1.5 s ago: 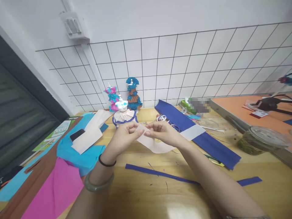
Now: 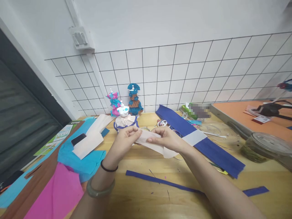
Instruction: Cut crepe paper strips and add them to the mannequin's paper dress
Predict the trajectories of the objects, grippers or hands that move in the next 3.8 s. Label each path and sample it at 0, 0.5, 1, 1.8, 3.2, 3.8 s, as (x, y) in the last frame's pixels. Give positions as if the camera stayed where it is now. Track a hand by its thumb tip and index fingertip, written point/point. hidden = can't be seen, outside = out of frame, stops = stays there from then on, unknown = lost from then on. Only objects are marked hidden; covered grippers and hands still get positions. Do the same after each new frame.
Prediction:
long pale pink crepe paper strip: (166, 151) (166, 151) (164, 147) (166, 145) (174, 148) (175, 147)
mini mannequin in cream paper dress with blue trim: (125, 119) (125, 119) (125, 120) (136, 120) (149, 127) (145, 125)
left hand: (145, 131)/(143, 134) (148, 135)/(146, 134) (122, 113)/(112, 106) (141, 120)/(132, 108) (152, 130)/(148, 114) (148, 126)/(143, 112)
right hand: (148, 142)/(150, 141) (148, 140)/(150, 141) (151, 134)/(151, 140) (154, 135)/(154, 138) (157, 126)/(161, 131) (159, 125)/(163, 130)

